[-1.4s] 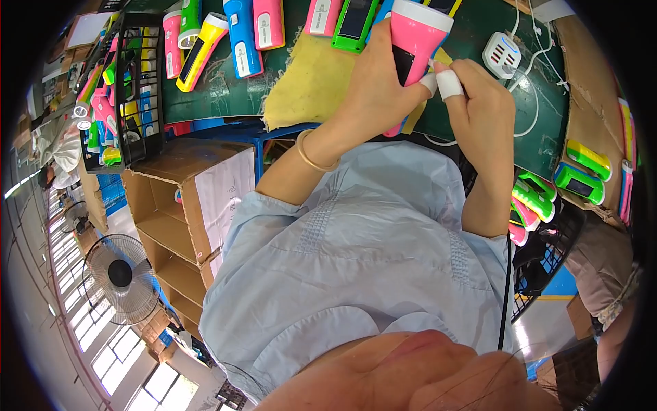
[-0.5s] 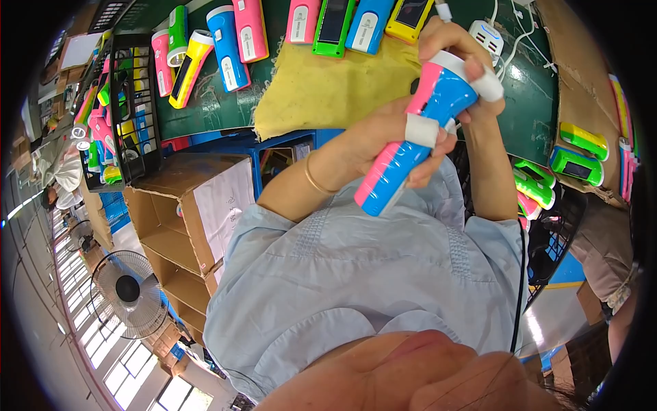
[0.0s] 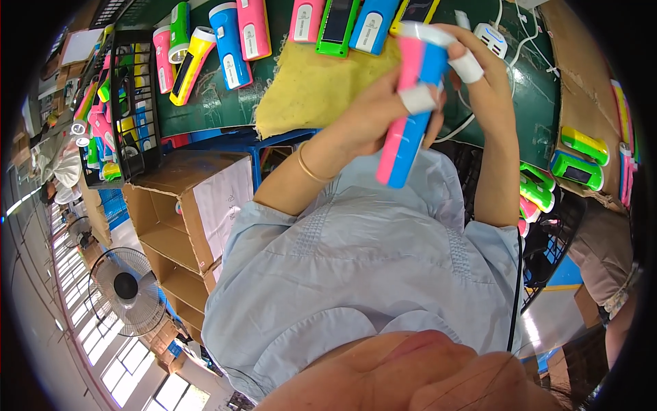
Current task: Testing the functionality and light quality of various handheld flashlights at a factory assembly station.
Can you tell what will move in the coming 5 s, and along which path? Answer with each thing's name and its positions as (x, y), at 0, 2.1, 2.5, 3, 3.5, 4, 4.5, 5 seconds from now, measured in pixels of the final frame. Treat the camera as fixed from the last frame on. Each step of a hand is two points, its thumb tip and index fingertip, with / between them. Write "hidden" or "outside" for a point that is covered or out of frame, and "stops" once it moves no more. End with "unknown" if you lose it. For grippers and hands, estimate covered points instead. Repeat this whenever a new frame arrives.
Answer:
pink and blue flashlight: (413, 103) (584, 170) stops
green and yellow flashlight: hidden (427, 70) (385, 86) (395, 65) (354, 27) (378, 50) (358, 48) (367, 59)
white charging cable: (464, 125) (493, 79) (493, 83) (499, 76) (452, 130) (495, 71) (477, 98) (486, 92)
left hand: (424, 90)/(434, 78) (394, 103)/(381, 45) (399, 63)/(402, 51) (401, 24)/(421, 26) outside (370, 4)/(395, 11) outside (340, 38)/(378, 6)
right hand: (446, 48)/(427, 38) (413, 87)/(419, 66) (439, 104)/(436, 86) (460, 98)/(464, 70) (464, 76)/(453, 63) (414, 60)/(410, 52) (398, 154)/(392, 137) (380, 137)/(392, 80)

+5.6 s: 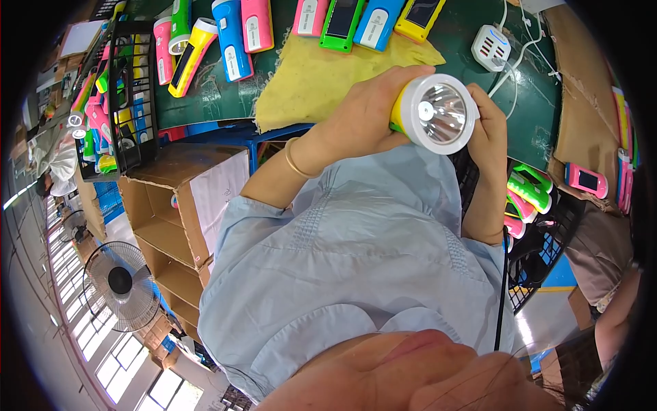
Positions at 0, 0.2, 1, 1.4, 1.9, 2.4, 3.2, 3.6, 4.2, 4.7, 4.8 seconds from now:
green and yellow flashlight: (423, 113) (417, 92) (405, 68) (400, 53) (382, 50) (390, 59) (373, 37) (374, 49) (563, 58) (578, 82) (578, 82)
white charging cable: (501, 84) (500, 82) (504, 77) (499, 76) (491, 96) (489, 92) (493, 85) (488, 96) (483, 111) (482, 117) (470, 115)
left hand: (418, 133)/(430, 74) (424, 127)/(409, 55) (427, 91)/(401, 39) (420, 69)/(383, 26) (362, 9)/outside outside/(398, 12) (284, 10)/outside (300, 2)/(381, 14) outside outside outside
right hand: (461, 97)/(454, 97) (465, 102)/(459, 104) (434, 81)/(438, 82) (429, 72)/(435, 74) (394, 91)/(403, 71) (402, 72)/(387, 80) (390, 78)/(419, 63) (383, 74)/(383, 63) (536, 73)/(540, 68) (540, 85)/(531, 69) (502, 60)/(481, 40)

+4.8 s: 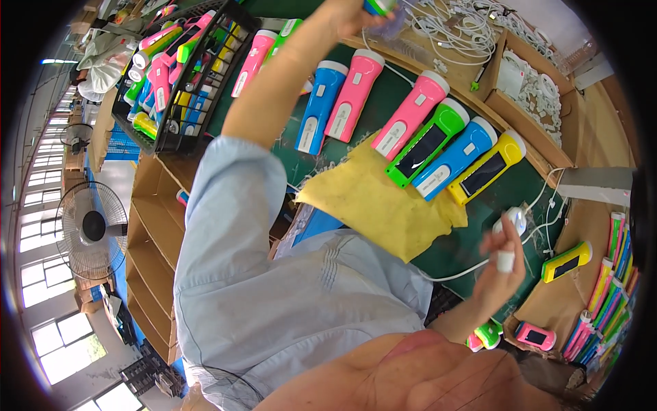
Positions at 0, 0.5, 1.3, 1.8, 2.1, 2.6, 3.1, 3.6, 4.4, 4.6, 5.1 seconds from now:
green and blue flashlight: (378, 6) (427, 230) (446, 190) (442, 174) (439, 188) (443, 191) (428, 204) (424, 201) (433, 210) (432, 208) (436, 198)
white charging cable: (462, 273) (484, 264) (500, 253) (439, 280) (437, 282) (503, 265) (487, 273) (490, 263) (506, 265) (508, 261) (499, 264)
left hand: outside (432, 231)/(445, 202) (463, 175)/(470, 170) (462, 143)/(467, 141) (464, 166)/(464, 166) (462, 159)/(470, 166) (416, 155)/(466, 171) (441, 192)/(460, 171) (443, 233)/(451, 191) (441, 231)/(447, 191) (446, 225)/(445, 176)
right hand: (509, 246)/(505, 219) (413, 232)/(438, 215) (461, 248)/(465, 231) (468, 228)/(470, 217) (463, 217)/(461, 206) (437, 252)/(439, 242) (391, 258)/(421, 248) (450, 243)/(446, 236) (458, 239)/(454, 233) (454, 233)/(452, 229) (451, 218)/(455, 221)

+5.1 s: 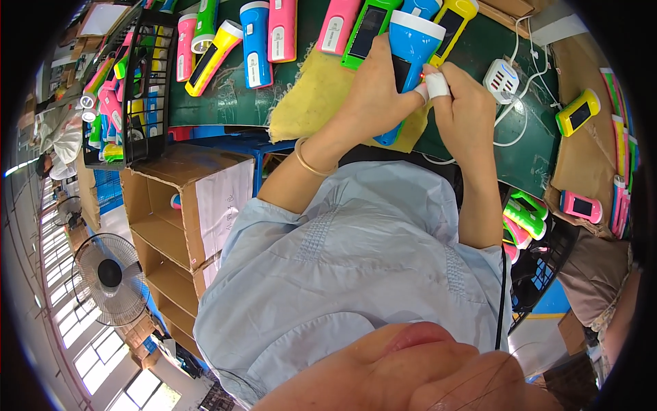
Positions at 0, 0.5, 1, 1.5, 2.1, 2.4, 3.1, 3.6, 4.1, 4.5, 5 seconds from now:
green and blue flashlight: (407, 74) (420, 87) (422, 85) (421, 94) (389, 83) (302, 74) (178, 200) stops
yellow and pink flashlight: hidden hidden hidden hidden hidden hidden hidden outside outside (478, 80) (387, 84)
white charging cable: (508, 110) (447, 163) (451, 168) (449, 167) (502, 113) (459, 158) (500, 117) (490, 127) (496, 125) (519, 118) (494, 127)
left hand: (431, 94)/(402, 46) (447, 122)/(429, 54) (442, 118)/(421, 49) (446, 124)/(426, 60) (390, 58)/(408, 58) (304, 84)/(283, 56) (163, 186)/(153, 192) outside outside (430, 138)/(423, 78) (406, 71)/(406, 54)
right hand: (429, 79)/(437, 84) (449, 127)/(454, 108) (490, 103)/(487, 92) (459, 140)/(462, 121) (468, 126)/(455, 95) (457, 119)/(455, 104) (464, 125)/(451, 104) (450, 145)/(441, 128) (451, 143)/(452, 127) (452, 92)/(470, 78) (436, 121)/(438, 106)

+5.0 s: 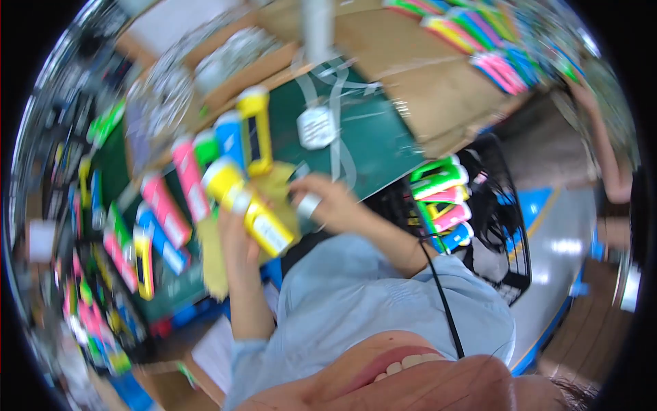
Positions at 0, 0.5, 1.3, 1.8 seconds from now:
yellow and pink flashlight: (249, 209) (267, 206) (304, 235) (289, 200)
white charging cable: (336, 164) (330, 150) (300, 156) (321, 155)
left hand: (245, 196)/(242, 180) (245, 183)/(262, 173) (318, 235)/(309, 216) (301, 224)/(275, 208)
right hand: (295, 204)/(290, 192) (315, 175)/(303, 165) (274, 193)/(267, 194) (268, 189)/(265, 186)

